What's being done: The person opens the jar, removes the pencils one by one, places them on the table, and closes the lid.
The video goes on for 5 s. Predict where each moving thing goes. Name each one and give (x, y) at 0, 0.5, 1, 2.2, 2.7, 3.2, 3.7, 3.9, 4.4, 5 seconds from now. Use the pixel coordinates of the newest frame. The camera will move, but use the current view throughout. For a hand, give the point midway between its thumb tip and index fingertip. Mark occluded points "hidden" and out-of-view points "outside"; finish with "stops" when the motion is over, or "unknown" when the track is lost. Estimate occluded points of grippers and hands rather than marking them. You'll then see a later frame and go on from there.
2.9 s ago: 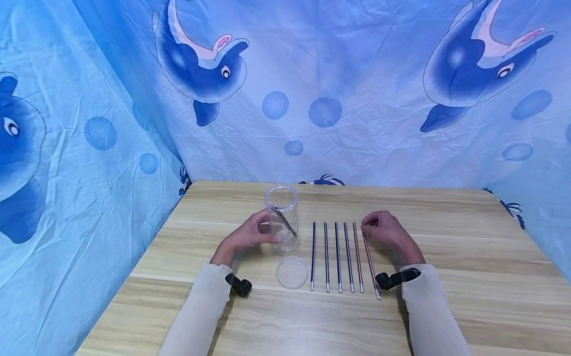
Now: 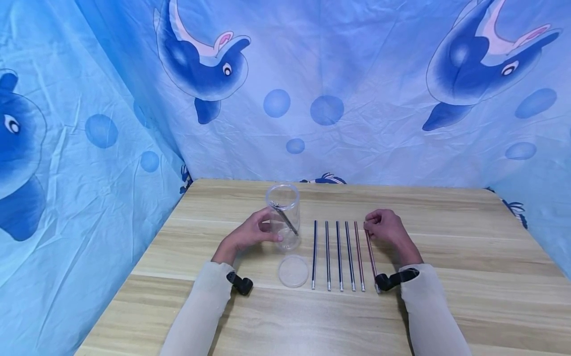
right hand: (363, 225) (363, 222) (355, 199) (269, 210) (266, 209) (266, 208) (263, 205) (263, 206) (265, 205) (265, 200)

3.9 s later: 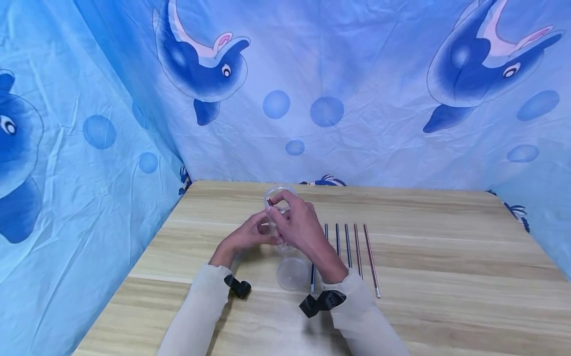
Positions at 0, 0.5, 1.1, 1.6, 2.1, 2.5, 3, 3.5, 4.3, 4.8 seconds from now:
red striped pencil: (269, 203) (270, 203) (269, 200) (269, 198) (274, 201) (276, 200) (285, 195) (298, 188) (324, 179) (331, 185)
right hand: (261, 208) (263, 207) (263, 202) (263, 197) (270, 188) (276, 184) (288, 176) (306, 169) (343, 162) (343, 160)

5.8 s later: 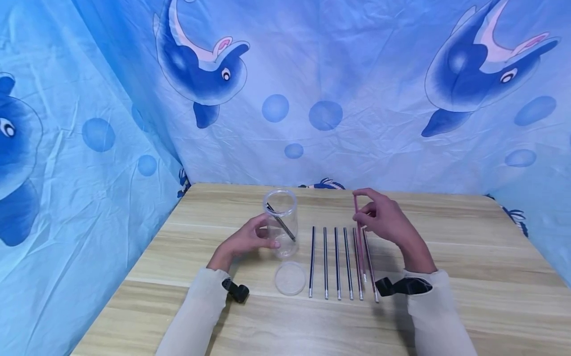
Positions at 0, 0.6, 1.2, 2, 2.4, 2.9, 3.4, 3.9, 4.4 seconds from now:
red striped pencil: (360, 238) (380, 253) (382, 263) stops
right hand: (350, 205) (371, 224) (372, 235) (371, 238) (372, 238) (362, 211) (292, 207) (267, 212) (266, 212)

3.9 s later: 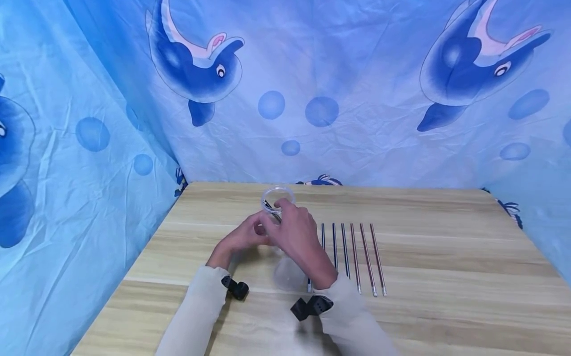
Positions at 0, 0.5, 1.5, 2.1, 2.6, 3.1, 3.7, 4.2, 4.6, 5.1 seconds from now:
black striped pencil: hidden hidden hidden (268, 203) (267, 202) (270, 199) (281, 195) (285, 192) (290, 190) (298, 187)
right hand: (263, 209) (263, 209) (261, 211) (260, 210) (260, 206) (262, 202) (278, 184) (285, 176) (303, 164) (309, 165)

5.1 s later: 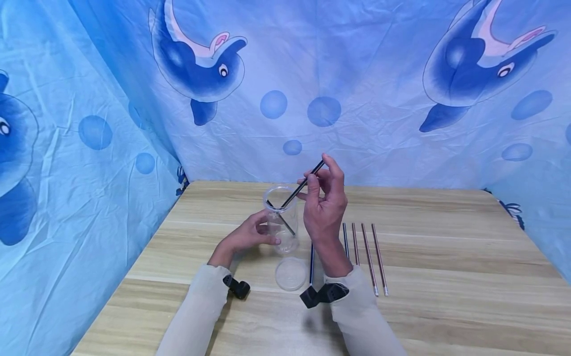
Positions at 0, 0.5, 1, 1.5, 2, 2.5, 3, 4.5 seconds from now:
black striped pencil: (301, 187) (315, 181) (338, 184) (350, 203) (372, 244) (395, 254) (394, 261) (389, 259)
right hand: (312, 165) (332, 161) (372, 167) (371, 170) (367, 200) (385, 218) (384, 230) (381, 230)

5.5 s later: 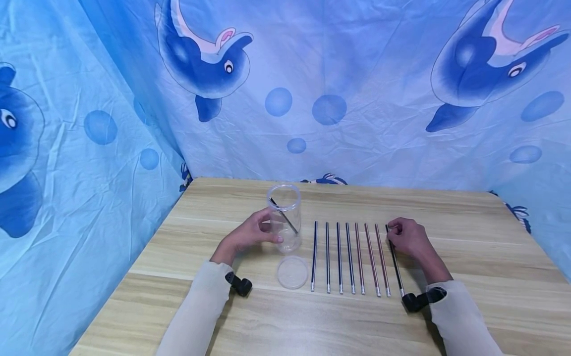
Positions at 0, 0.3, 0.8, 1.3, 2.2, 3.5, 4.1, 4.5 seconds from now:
black striped pencil: (285, 216) (285, 216) (285, 216) (285, 216) (285, 216) (282, 206) stops
right hand: (389, 232) (389, 232) (381, 219) (319, 205) (266, 205) (266, 205) (269, 206) (272, 205)

